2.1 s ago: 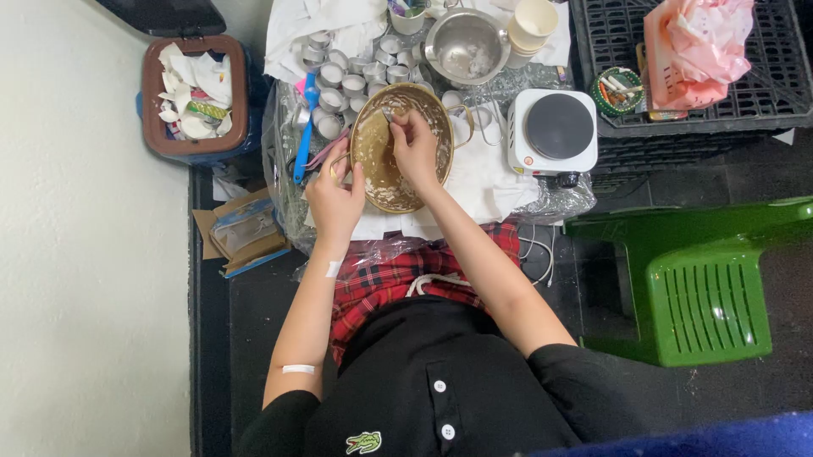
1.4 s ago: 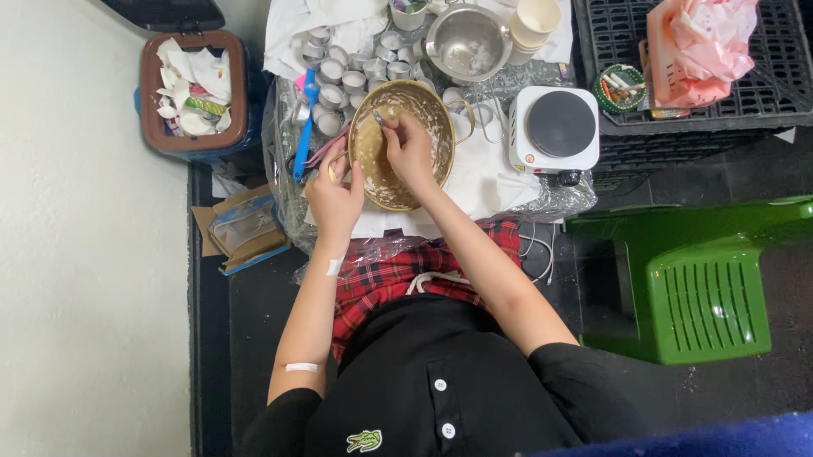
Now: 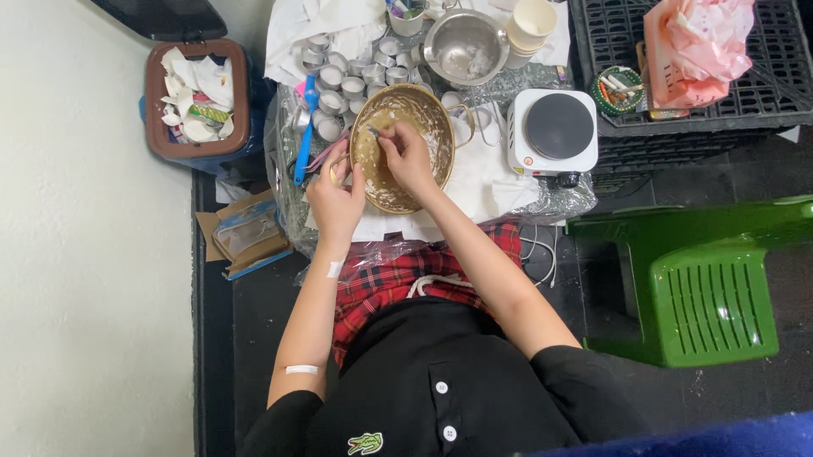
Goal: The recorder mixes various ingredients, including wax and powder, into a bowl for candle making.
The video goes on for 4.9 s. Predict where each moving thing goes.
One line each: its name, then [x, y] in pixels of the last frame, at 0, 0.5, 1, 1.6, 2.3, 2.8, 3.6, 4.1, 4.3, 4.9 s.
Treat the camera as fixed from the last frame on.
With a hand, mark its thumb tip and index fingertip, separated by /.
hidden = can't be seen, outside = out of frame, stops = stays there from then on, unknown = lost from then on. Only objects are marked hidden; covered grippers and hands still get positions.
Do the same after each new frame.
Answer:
brass two-handled pan: [401, 149] [403, 148] [402, 147] [403, 150] [404, 150] [406, 149] [402, 148] [405, 149] [402, 152] [331, 130]
thin metal spoon: [375, 132] [372, 136] [390, 117] [374, 131] [406, 114] [393, 110] [430, 132] [446, 141] [459, 133] [483, 86]
left hand: [358, 165]/[343, 143] [360, 167]/[344, 143] [359, 166]/[343, 142] [359, 166]/[343, 142] [363, 170]/[348, 142] [363, 167]/[349, 141] [358, 167]/[342, 139] [370, 173]/[346, 137] [358, 177]/[339, 140] [294, 175]/[261, 151]
right hand: [382, 138]/[385, 139] [378, 142]/[384, 141] [395, 124]/[399, 124] [381, 136]/[386, 138] [408, 121]/[410, 124] [396, 116]/[398, 117] [441, 142]/[434, 136] [450, 151]/[446, 146] [456, 142]/[463, 131] [479, 103]/[496, 76]

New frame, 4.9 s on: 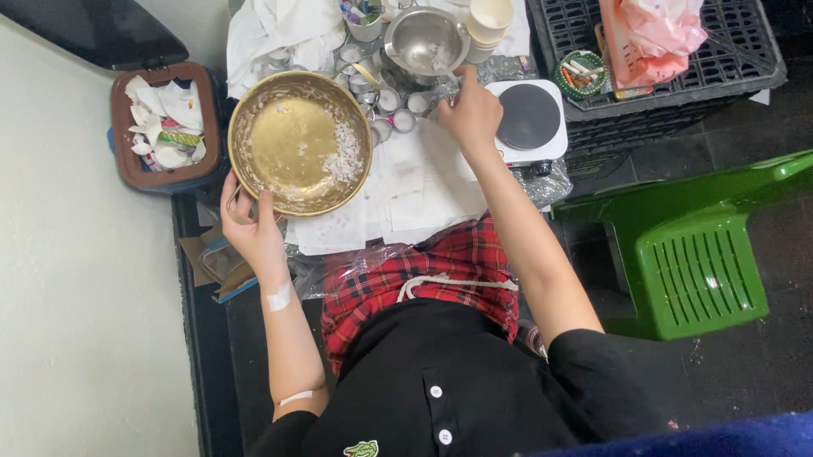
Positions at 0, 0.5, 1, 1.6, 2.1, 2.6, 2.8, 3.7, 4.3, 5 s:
brass two-handled pan: [300, 142] [266, 115] [401, 100] [416, 115] [412, 119] [421, 107] [422, 103] [427, 107] [418, 105] [423, 111]
small steel melting pot: [426, 43] [418, 150] [418, 161] stops
thin metal spoon: [447, 84] [468, 172] [459, 136] [442, 125] [468, 99] [422, 121] [416, 112] [431, 116] [440, 119] [443, 127]
left hand: [268, 190]/[232, 170] [238, 181]/[195, 164] [350, 153]/[335, 126] [364, 165]/[356, 146] [362, 167]/[354, 148] [362, 152]/[354, 131] [364, 148]/[356, 124] [365, 159]/[370, 138] [361, 156]/[362, 137] [364, 162]/[363, 145]
right hand: [445, 101]/[458, 72] [471, 193]/[468, 165] [475, 146]/[472, 125] [454, 131]/[447, 121] [476, 112]/[471, 101] [446, 131]/[431, 122] [437, 130]/[429, 115] [449, 133]/[439, 119] [455, 133]/[446, 120] [449, 136]/[441, 125]

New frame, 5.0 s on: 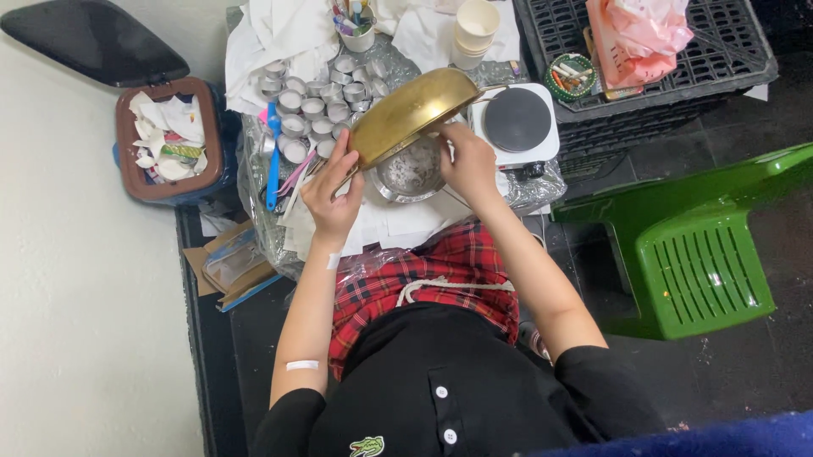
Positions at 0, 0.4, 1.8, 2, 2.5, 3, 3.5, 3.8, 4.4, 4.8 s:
thin metal spoon: [434, 132] [429, 134] hidden hidden [460, 104] [446, 103] [432, 120] [428, 129] [426, 116] [432, 122]
right hand: [441, 140]/[432, 130] [437, 146]/[432, 135] [437, 154]/[430, 140] [444, 150]/[438, 139] [472, 121]/[466, 100] [459, 120]/[450, 103] [446, 136]/[435, 119] [441, 145]/[440, 143] [444, 136]/[436, 127] [440, 133]/[440, 133]

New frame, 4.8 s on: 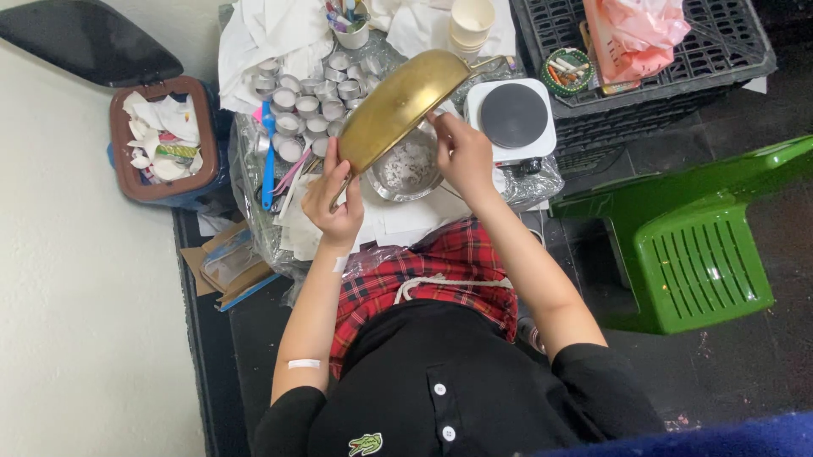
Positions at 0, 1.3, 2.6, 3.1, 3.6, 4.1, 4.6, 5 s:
brass two-handled pan: [401, 109] [425, 124] [404, 99] [399, 99] [411, 107] [411, 108] [413, 112] [390, 103]
thin metal spoon: [429, 117] hidden [370, 166] [377, 155] [438, 116] [410, 142] [416, 145] [429, 131]
left hand: [355, 171]/[346, 160] [366, 171]/[368, 168] [354, 160]/[343, 146] [350, 161]/[340, 145] [358, 166]/[352, 153] [362, 165]/[356, 154] [360, 167]/[357, 157] [342, 160]/[328, 137]
right hand: [438, 128]/[438, 128] [441, 149]/[442, 143] [378, 182]/[376, 174] [398, 169]/[389, 158] [441, 127]/[439, 120] [419, 154]/[418, 147] [426, 155]/[415, 145] [438, 145]/[431, 132]

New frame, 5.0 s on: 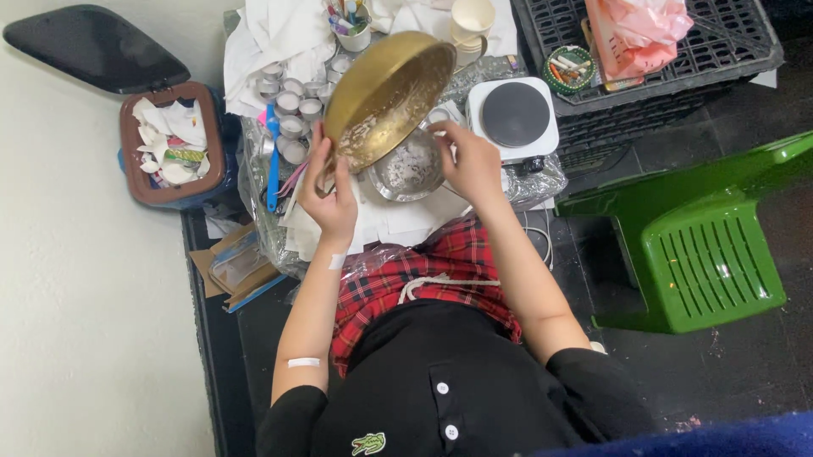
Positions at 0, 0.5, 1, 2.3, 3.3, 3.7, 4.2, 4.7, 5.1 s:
brass two-handled pan: [389, 102] [368, 96] [380, 100] [385, 100] [389, 101] [406, 105] [419, 118] [417, 118] [412, 115]
thin metal spoon: [428, 129] [429, 93] [367, 86] [341, 92] [380, 147] hidden hidden hidden hidden
left hand: [342, 159]/[328, 136] [317, 153]/[293, 131] [327, 151]/[306, 128] [331, 148]/[312, 125] [339, 154]/[322, 129] [355, 164]/[346, 151] [364, 171]/[365, 158] stops
right hand: [438, 143]/[430, 130] [446, 107]/[443, 100] [388, 96]/[383, 89] [369, 101]/[357, 90] [399, 151]/[388, 147] [421, 135]/[413, 122] [415, 152]/[414, 145] [416, 147]/[410, 133] [429, 138]/[417, 120]

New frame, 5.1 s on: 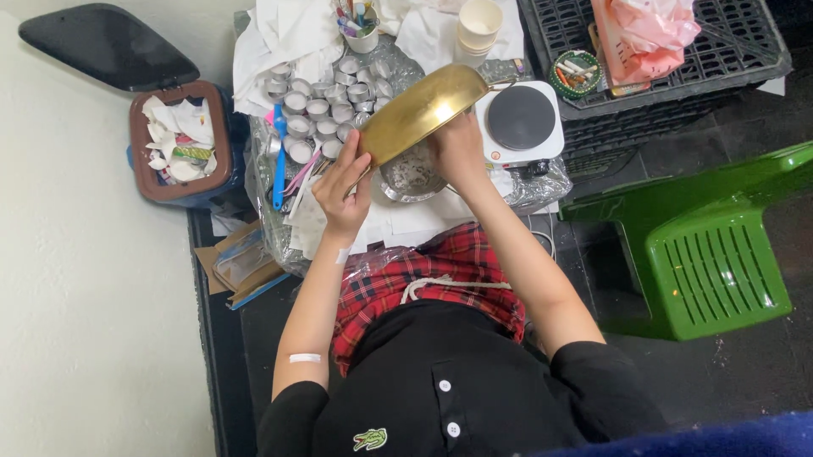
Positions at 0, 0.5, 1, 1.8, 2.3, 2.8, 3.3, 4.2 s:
brass two-handled pan: [420, 114] [390, 99] [296, 119] [399, 183] [414, 178] stops
small steel melting pot: [414, 165] [414, 165] [414, 165] [482, 107] [429, 131] [385, 142] [386, 154] [395, 155]
thin metal spoon: hidden [442, 123] [444, 174] [517, 137] [467, 154] [405, 173] [422, 150] [410, 162]
left hand: [370, 164]/[368, 152] [349, 159]/[340, 146] [272, 183]/[257, 172] [341, 215]/[341, 197] [356, 203]/[317, 181] [387, 184]/[375, 162] [378, 194]/[372, 178] [379, 192]/[347, 155]
right hand: [436, 138]/[425, 119] [458, 131]/[451, 123] [444, 193]/[460, 157] [502, 159]/[532, 141] [457, 179]/[476, 161] [421, 193]/[419, 186] [440, 163]/[438, 152] [424, 172]/[419, 164]

